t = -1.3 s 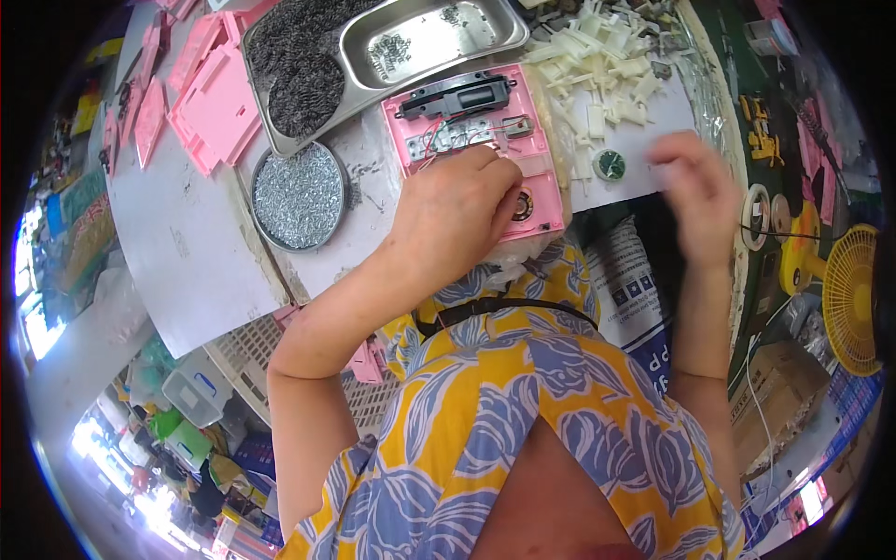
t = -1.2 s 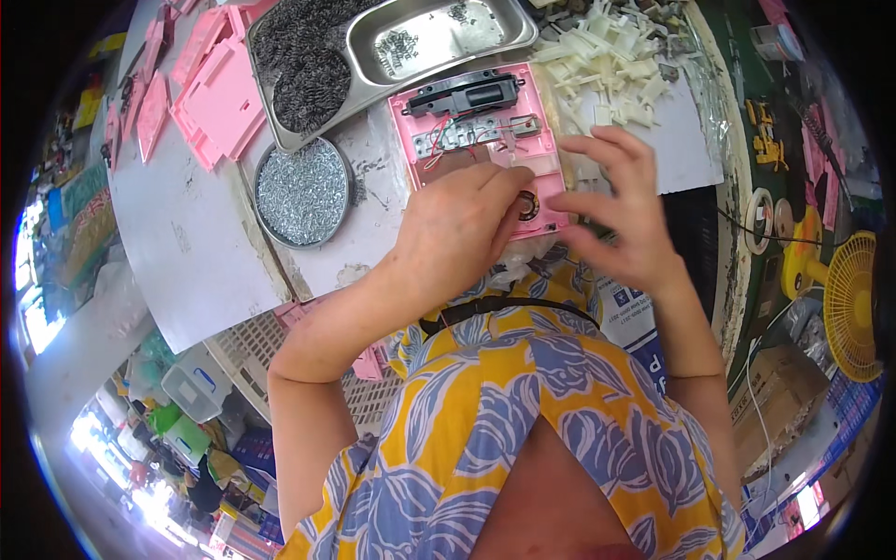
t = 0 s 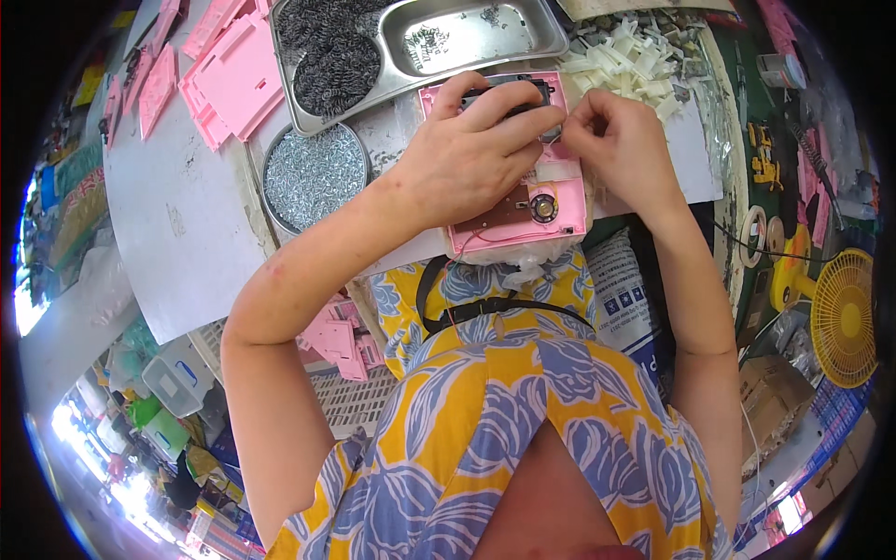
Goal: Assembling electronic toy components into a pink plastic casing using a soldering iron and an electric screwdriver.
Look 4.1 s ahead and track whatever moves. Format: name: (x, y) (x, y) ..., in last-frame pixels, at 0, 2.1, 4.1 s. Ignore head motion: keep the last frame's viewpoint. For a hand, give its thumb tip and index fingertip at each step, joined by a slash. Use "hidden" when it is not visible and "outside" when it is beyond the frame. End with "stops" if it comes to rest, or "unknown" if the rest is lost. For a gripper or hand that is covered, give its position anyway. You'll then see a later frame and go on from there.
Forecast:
left hand: (514, 168)/(530, 152) (498, 218)/(543, 152) (405, 110)/(396, 49)

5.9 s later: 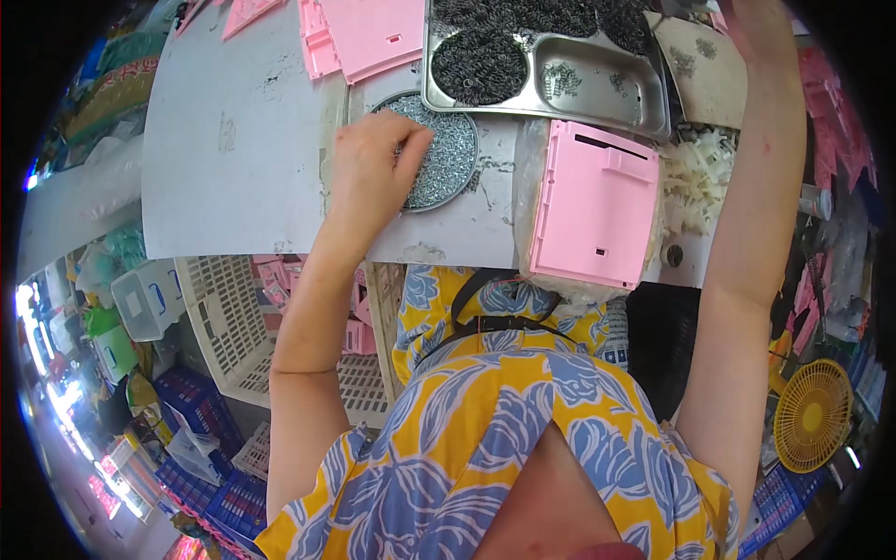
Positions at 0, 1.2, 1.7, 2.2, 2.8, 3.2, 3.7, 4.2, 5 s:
gray electric screwdriver: hidden (730, 232) (776, 310) (748, 358) (764, 339) (777, 318) (781, 286) (763, 253) (803, 203)
left hand: (435, 147)/(427, 147) (557, 204)/(550, 194) (413, 121)/(389, 131) (517, 189)/(504, 179) (616, 295)/(623, 279) (484, 170)/(475, 153) (420, 124)/(405, 134) (593, 228)/(597, 225) (474, 145)/(465, 134)

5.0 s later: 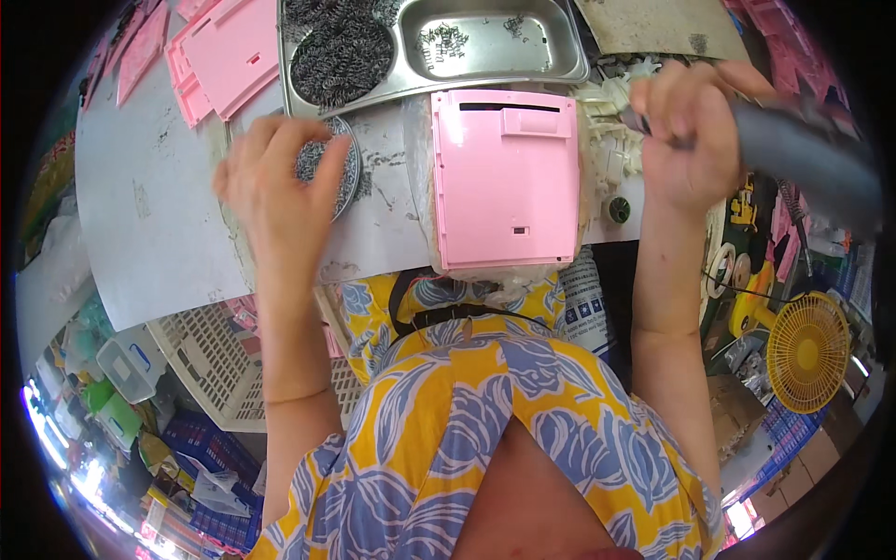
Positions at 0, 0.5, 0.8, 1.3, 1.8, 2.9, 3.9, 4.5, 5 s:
gray electric screwdriver: (770, 143) (721, 94) (764, 112) (790, 221) (791, 245) (710, 76) outside (540, 116) (543, 86)
left hand: (350, 155)/(337, 147) (305, 163)/(294, 179) (447, 164)/(433, 159) (559, 151)/(537, 155) (548, 173)/(533, 179) (509, 174)/(506, 164) (317, 163)/(310, 165) (448, 176)/(431, 177) (359, 165)/(337, 149)
right hand: (691, 104)/(722, 66) (622, 63)/(642, 33) (719, 91)/(725, 16) (786, 242)/(823, 172) (789, 285)/(830, 205) (626, 62)/(629, 23) (448, 28)/outside (501, 138)/(416, 19) (426, 134)/(403, 58)

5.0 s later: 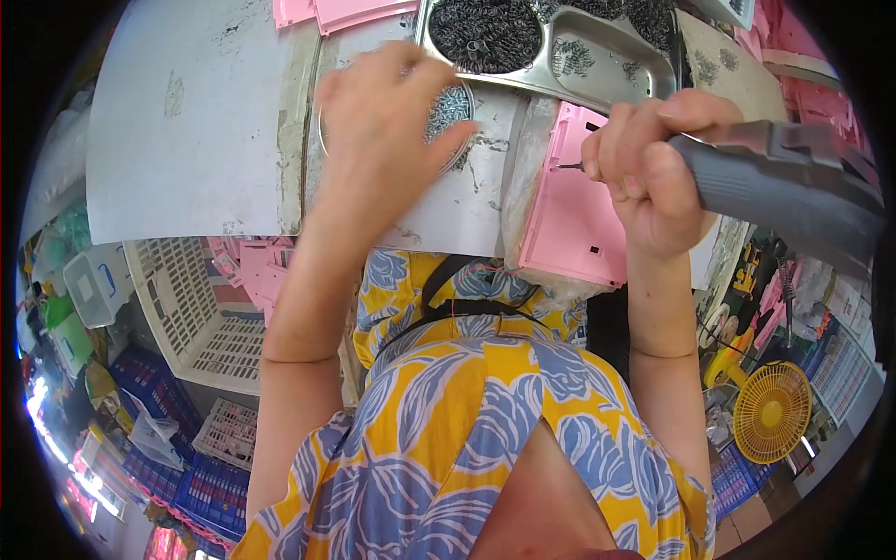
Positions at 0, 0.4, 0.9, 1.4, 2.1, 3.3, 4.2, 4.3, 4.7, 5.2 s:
pink toy casing with electronics: (567, 276) (567, 276) (567, 276) (567, 276) (581, 255) hidden hidden hidden hidden hidden
pink plastic back cover: (577, 200) (577, 200) (577, 200) (577, 200) (604, 217) hidden hidden hidden hidden hidden
gray electric screwdriver: (756, 185) (726, 179) (766, 285) (722, 319) (779, 386) (828, 256) hidden hidden hidden (748, 132)
left hand: (472, 135)/(461, 111) (435, 112)/(418, 113) (542, 221)/(545, 211) (478, 208)/(512, 143) (648, 172)/(648, 148) unknown
right hand: (651, 156)/(664, 93) (559, 160)/(579, 129) (713, 313)/(742, 225) (609, 330)/(642, 272) (728, 427)/(768, 369) (801, 259)/(816, 184) (643, 199)/(612, 165) (633, 208)/(631, 183) (661, 184)/(657, 188) (670, 307)/(679, 302)

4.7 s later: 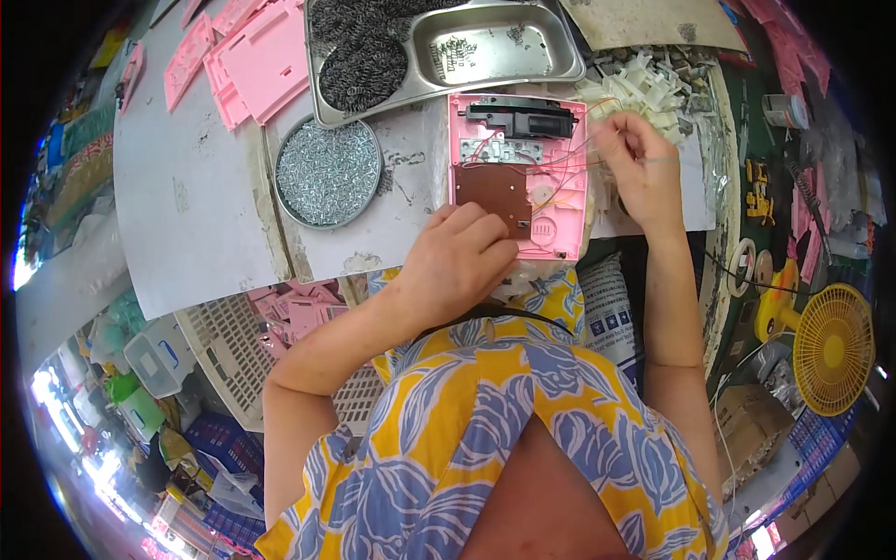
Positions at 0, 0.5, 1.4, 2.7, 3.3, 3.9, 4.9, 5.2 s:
left hand: (507, 264)/(512, 253) (550, 266)/(559, 229) (449, 273)/(437, 273) (471, 267)/(473, 251) (471, 274)/(473, 260) (472, 269)/(471, 255) (466, 268)/(466, 252) (465, 270)/(463, 256)
right hand: (590, 128)/(600, 135) (627, 250)/(651, 244) (505, 280)/(497, 249) (626, 193)/(625, 168) unknown

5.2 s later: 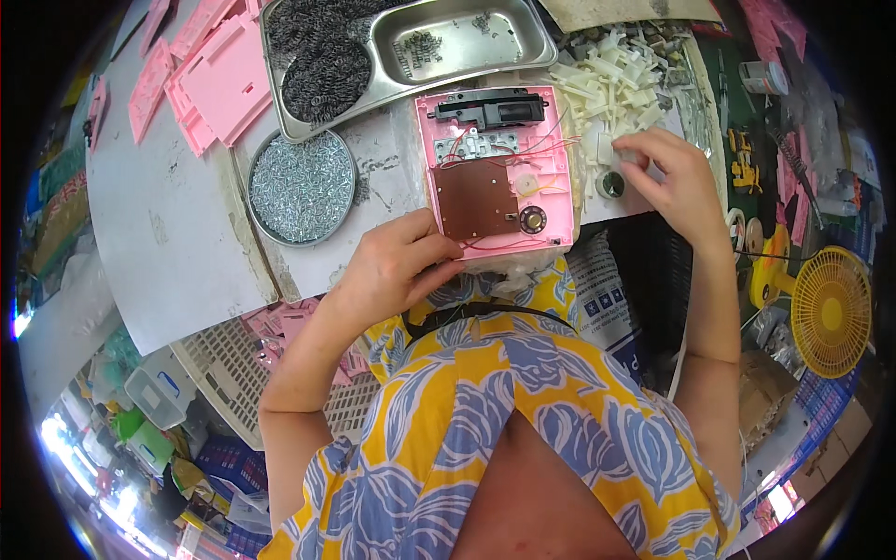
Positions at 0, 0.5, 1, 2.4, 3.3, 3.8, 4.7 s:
white plastic latch piece: hidden (628, 130) (616, 125) (578, 232) (662, 201) (572, 190) hidden
small metal spring: hidden hidden hidden (528, 219) (646, 188) (544, 189) hidden
left hand: (454, 271)/(451, 257) (485, 35)/(484, 29) (469, 23)/(466, 15) (499, 193)/(506, 183) (540, 204)/(522, 195) (505, 233)/(516, 219) (510, 232)/(526, 202)
right hand: (622, 166)/(621, 151) (627, 134)/(626, 130) (627, 140)/(634, 134) (580, 245)/(592, 213) (669, 222)/(650, 182) (585, 201)/(585, 178) (559, 192)/(551, 172)

